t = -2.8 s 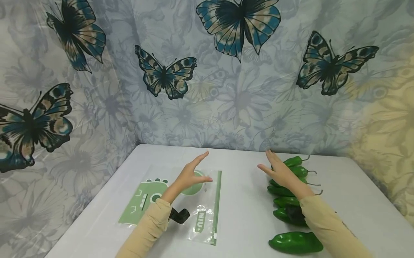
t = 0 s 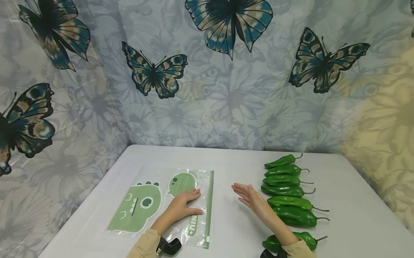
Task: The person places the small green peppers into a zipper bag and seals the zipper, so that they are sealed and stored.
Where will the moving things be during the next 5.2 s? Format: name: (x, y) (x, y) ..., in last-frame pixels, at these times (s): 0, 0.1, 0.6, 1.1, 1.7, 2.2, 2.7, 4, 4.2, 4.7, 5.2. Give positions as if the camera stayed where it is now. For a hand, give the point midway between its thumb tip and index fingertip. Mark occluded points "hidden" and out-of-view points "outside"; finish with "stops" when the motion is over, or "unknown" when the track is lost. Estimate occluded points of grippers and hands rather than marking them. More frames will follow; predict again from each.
right hand: (247, 185) (247, 185) (236, 190) (224, 194) (213, 196) (214, 197) (215, 197) (213, 203) (212, 204) (212, 200) (210, 204)

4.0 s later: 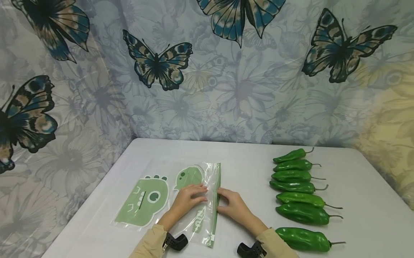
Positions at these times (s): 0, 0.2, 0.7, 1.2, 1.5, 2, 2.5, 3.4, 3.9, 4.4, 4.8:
left hand: (213, 196) (213, 196) (214, 197) (215, 200) (216, 201) (219, 202) (219, 202) (214, 196) (211, 194) (210, 191) (209, 190)

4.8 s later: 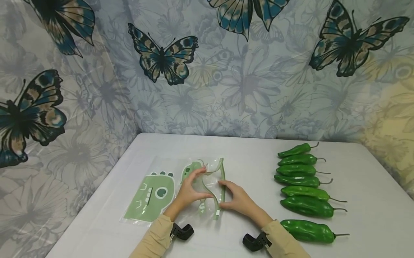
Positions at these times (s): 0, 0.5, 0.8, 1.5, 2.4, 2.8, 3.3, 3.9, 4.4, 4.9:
left hand: (215, 183) (218, 186) (217, 185) (211, 182) (210, 178) (205, 173) (202, 170) (199, 171) (200, 172) (201, 174)
right hand: (224, 195) (223, 196) (223, 194) (225, 191) (234, 182) (235, 182) (233, 184) (232, 185) (231, 182) (240, 179)

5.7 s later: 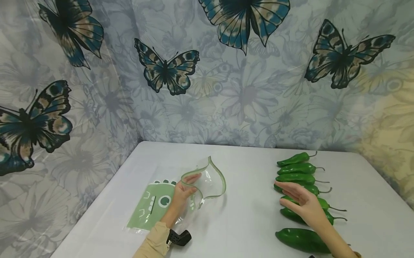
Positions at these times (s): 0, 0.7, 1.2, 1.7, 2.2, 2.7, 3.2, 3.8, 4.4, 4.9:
right hand: (286, 193) (312, 203) (325, 209) (328, 220) (331, 232) (335, 238) (333, 241) (332, 241) (333, 239) (332, 236)

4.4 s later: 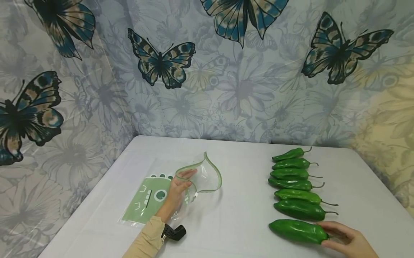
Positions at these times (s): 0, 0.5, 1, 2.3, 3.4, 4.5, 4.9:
large green pepper: (298, 231) (296, 228) (293, 225) (289, 211) (284, 195) (276, 190) (272, 187)
right hand: (325, 233) (324, 231) (318, 226) (311, 208) (311, 194) (304, 189) (298, 185)

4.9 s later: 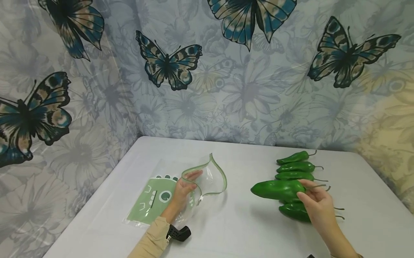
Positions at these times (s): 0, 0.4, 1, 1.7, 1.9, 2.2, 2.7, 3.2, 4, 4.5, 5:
large green pepper: (279, 190) (272, 185) (266, 183) (255, 180) (251, 178) (245, 180) (236, 185) (225, 183) (217, 189) (213, 192) (211, 195)
right hand: (305, 188) (298, 184) (293, 181) (280, 176) (274, 175) (268, 175) (257, 180) (244, 175) (234, 181) (229, 185) (225, 190)

